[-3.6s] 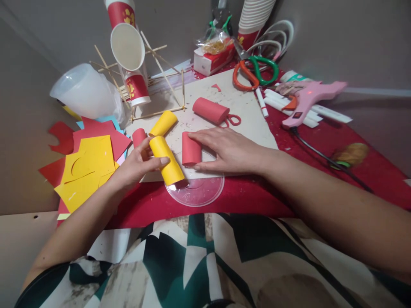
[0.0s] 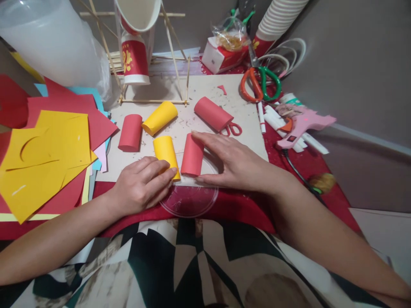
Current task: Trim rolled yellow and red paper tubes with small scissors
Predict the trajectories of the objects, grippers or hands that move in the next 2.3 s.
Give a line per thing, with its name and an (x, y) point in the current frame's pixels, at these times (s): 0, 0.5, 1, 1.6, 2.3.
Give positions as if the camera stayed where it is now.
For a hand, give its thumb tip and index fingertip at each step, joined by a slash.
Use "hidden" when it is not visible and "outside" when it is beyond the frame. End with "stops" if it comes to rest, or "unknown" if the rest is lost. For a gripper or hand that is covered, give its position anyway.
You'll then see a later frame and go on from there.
long red paper tube: (213, 115) (213, 115) (213, 115) (212, 113) (196, 158)
left hand: (169, 184)/(177, 172) (171, 182)/(172, 174) (169, 183)/(171, 174) (170, 187)/(168, 174) (155, 199)/(139, 175)
right hand: (197, 180)/(190, 137) (197, 179)/(189, 138) (196, 179)/(189, 138) (215, 134)/(218, 104) (203, 198)/(206, 163)

